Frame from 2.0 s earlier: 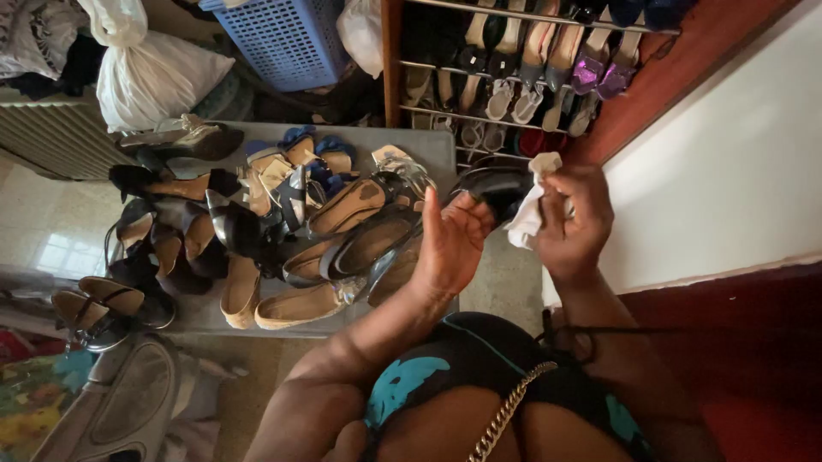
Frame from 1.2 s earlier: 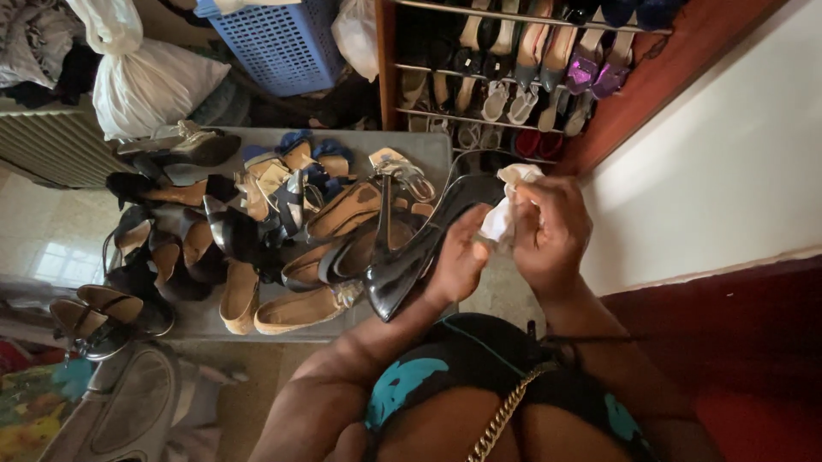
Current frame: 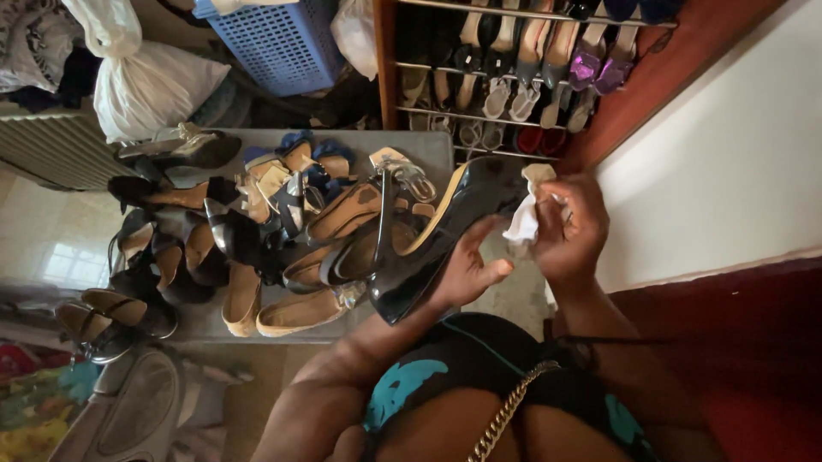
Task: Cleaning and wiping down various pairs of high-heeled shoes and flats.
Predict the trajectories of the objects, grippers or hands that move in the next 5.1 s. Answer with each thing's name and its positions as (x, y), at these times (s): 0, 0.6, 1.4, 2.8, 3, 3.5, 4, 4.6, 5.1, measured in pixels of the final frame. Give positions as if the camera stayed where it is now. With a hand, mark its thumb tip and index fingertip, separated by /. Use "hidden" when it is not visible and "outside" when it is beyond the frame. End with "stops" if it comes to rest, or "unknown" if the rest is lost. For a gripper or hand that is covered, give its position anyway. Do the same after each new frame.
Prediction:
black patent high-heeled shoe: (439, 237) (445, 247) (450, 256) (450, 263) (447, 259) (444, 257) (428, 265) (424, 256) (402, 266)
white wiping cloth: (527, 208) (537, 212) (528, 213) (489, 248) (489, 245) (506, 225) (461, 247) (492, 211) (434, 244)
left hand: (512, 268)/(505, 221) (509, 263)/(493, 222) (529, 298)/(516, 232) (534, 299)/(520, 238) (533, 299)/(514, 240) (531, 297)/(512, 238) (519, 281)/(503, 234) (502, 279)/(491, 232) (489, 287)/(489, 249)
right hand: (543, 194)/(545, 187) (547, 195)/(549, 194) (526, 216)/(535, 190) (488, 231)/(488, 220) (487, 244)/(486, 218) (512, 210)/(511, 203) (464, 237)/(465, 230) (503, 193)/(504, 189) (449, 223)/(451, 220)

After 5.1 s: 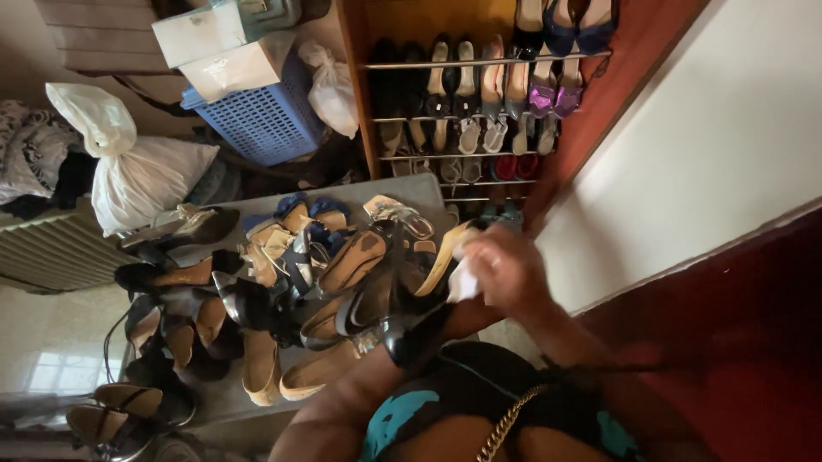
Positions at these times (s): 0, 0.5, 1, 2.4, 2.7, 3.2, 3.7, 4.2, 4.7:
black patent high-heeled shoe: (430, 302) (436, 308) (451, 297) (447, 307) (443, 303) (454, 291) (464, 282) (443, 306) (452, 259)
white wiping cloth: (464, 272) (465, 284) (511, 246) (480, 275) (475, 272) (496, 250) (513, 214) (461, 269) (546, 215)
left hand: (517, 304)/(506, 271) (519, 308)/(501, 275) (529, 309)/(516, 271) (535, 297)/(516, 261) (534, 274)/(522, 251) (539, 289)/(513, 249) (544, 285)/(522, 243) (503, 228)/(480, 231) (533, 275)/(495, 237)
right hand: (474, 251)/(474, 247) (474, 263)/(474, 257) (518, 242)/(517, 237) (486, 256)/(489, 252) (490, 250)/(489, 245) (505, 233)/(503, 225) (519, 202)/(518, 201) (481, 250)/(476, 248) (554, 204)/(546, 195)

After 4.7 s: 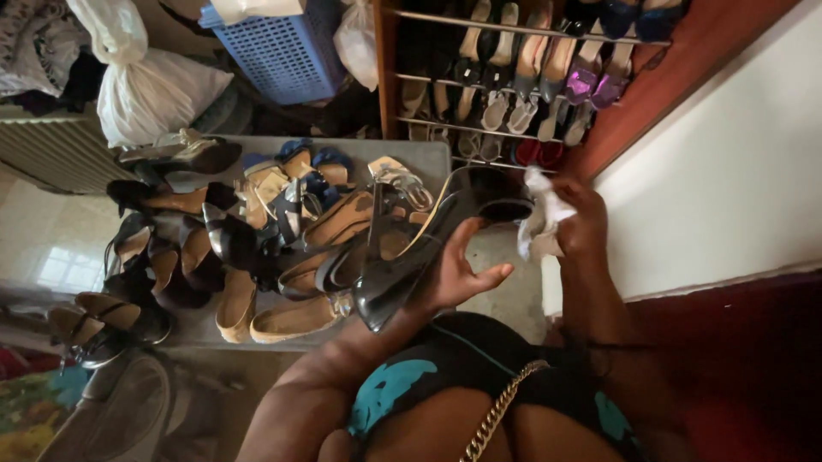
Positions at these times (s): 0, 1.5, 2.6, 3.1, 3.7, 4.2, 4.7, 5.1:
black patent high-heeled shoe: (430, 237) (431, 271) (427, 271) (430, 262) (446, 228) (496, 206) (494, 244) (478, 233)
white wiping cloth: (541, 212) (465, 244) (456, 241) (477, 217) (550, 219) (553, 227) (520, 207) (488, 214)
left hand: (510, 273)/(482, 223) (523, 306)/(512, 245) (517, 299)/(509, 229) (522, 298)/(514, 240) (467, 254)/(482, 217) (413, 193)/(491, 198) (430, 203)/(497, 214) (409, 198)/(477, 199)
right hand: (551, 202)/(546, 189) (481, 222)/(483, 215) (476, 220)/(476, 213) (481, 207)/(483, 203) (551, 195)/(548, 189) (568, 205)/(569, 197) (531, 194)/(534, 184) (498, 208)/(500, 198)

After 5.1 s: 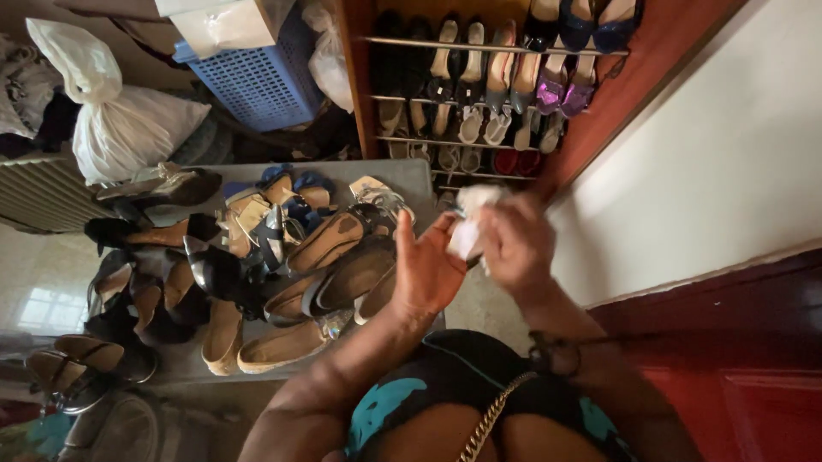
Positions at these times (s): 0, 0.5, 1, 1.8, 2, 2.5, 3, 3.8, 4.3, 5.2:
black patent high-heeled shoe: (462, 244) (476, 196) (455, 208) (472, 209) (465, 208) (478, 214) (470, 219) (418, 240) (425, 223) (447, 212)
white wiping cloth: (470, 225) (470, 229) (447, 257) (474, 247) (478, 263) (499, 265) (486, 263) (473, 265) (486, 247) (488, 273)
left hand: (392, 213)/(460, 211) (396, 209)/(466, 206) (375, 212)/(441, 210) (397, 213)/(452, 222) (390, 212)/(445, 221) (395, 214)/(449, 223) (406, 212)/(468, 212) (463, 238)/(486, 256) (468, 255)/(482, 265) (481, 268)/(460, 292)
right hand: (479, 218)/(480, 209) (482, 222)/(484, 213) (459, 244)/(454, 236) (487, 234)/(488, 228) (485, 250)/(488, 244) (517, 246)/(522, 241) (501, 249)/(507, 248) (484, 245)/(485, 239) (481, 236)/(484, 233) (495, 251)/(496, 249)

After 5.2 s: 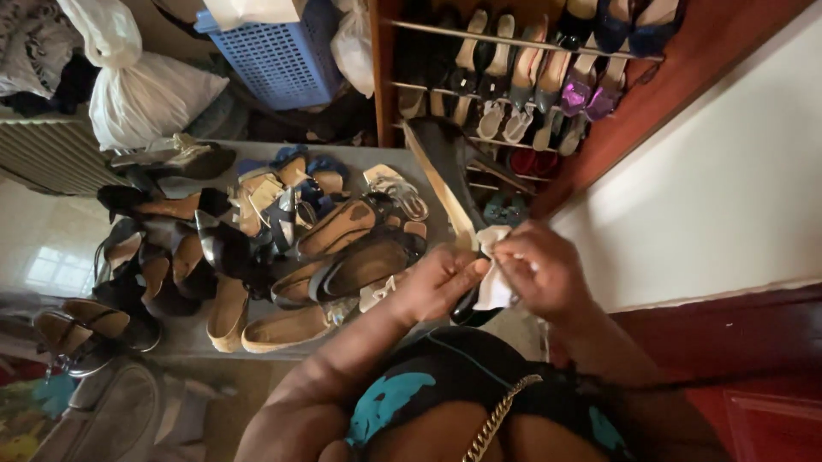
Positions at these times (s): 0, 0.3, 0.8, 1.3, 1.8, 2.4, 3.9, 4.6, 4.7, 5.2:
black patent high-heeled shoe: (456, 205) (471, 207) (460, 205) (467, 210) (491, 214) (479, 210) (480, 238) (472, 221) (491, 273) (403, 287)
white wiping cloth: (493, 269) (503, 265) (492, 270) (506, 251) (502, 253) (486, 285) (571, 236) (498, 242) (498, 224) (468, 225)
left hand: (486, 264)/(463, 286) (492, 274)/(470, 289) (491, 267)/(481, 288) (497, 289)/(484, 293) (506, 326)/(502, 309) (501, 318)/(506, 294) (430, 226)/(460, 238) (413, 222)/(472, 229) (425, 226)/(479, 236) (416, 217)/(465, 218)
right hand: (502, 248)/(503, 245) (505, 247)/(504, 245) (500, 256)/(499, 254) (502, 241)/(501, 237) (500, 239)/(500, 237) (494, 269)/(496, 260) (604, 208)/(591, 195) (499, 240)/(512, 228) (503, 221)/(514, 212) (476, 220)/(481, 213)

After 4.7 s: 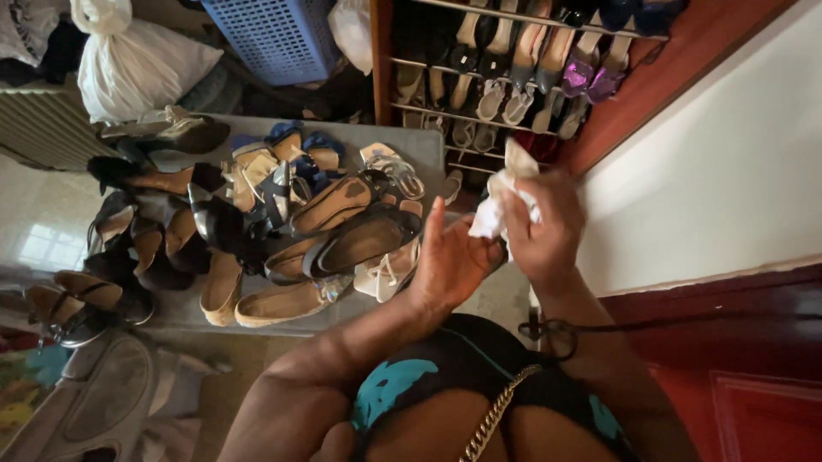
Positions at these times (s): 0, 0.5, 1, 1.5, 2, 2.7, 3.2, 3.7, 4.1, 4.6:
black patent high-heeled shoe: (492, 250) (404, 264) (469, 187) (478, 190) (469, 197) (482, 200) (487, 204) (481, 199) (478, 195) (468, 194)
white wiping cloth: (501, 199) (471, 200) (511, 228) (497, 232) (477, 238) (487, 237) (496, 245) (505, 241) (499, 241) (475, 239)
left hand: (428, 202)/(481, 213) (419, 194)/(467, 195) (394, 181)/(456, 186) (410, 184)/(474, 192) (406, 198)/(465, 198) (428, 209)/(486, 205) (440, 223)/(486, 226) (411, 192)/(473, 198) (391, 187)/(453, 202) (388, 186)/(463, 190)
right hand: (506, 196)/(518, 186) (479, 194)/(484, 187) (519, 223)/(524, 220) (513, 222)/(519, 212) (488, 226)/(483, 218) (496, 226)/(496, 219) (498, 233)/(500, 222) (507, 234)/(506, 230) (516, 224)/(517, 218) (485, 221)/(496, 214)

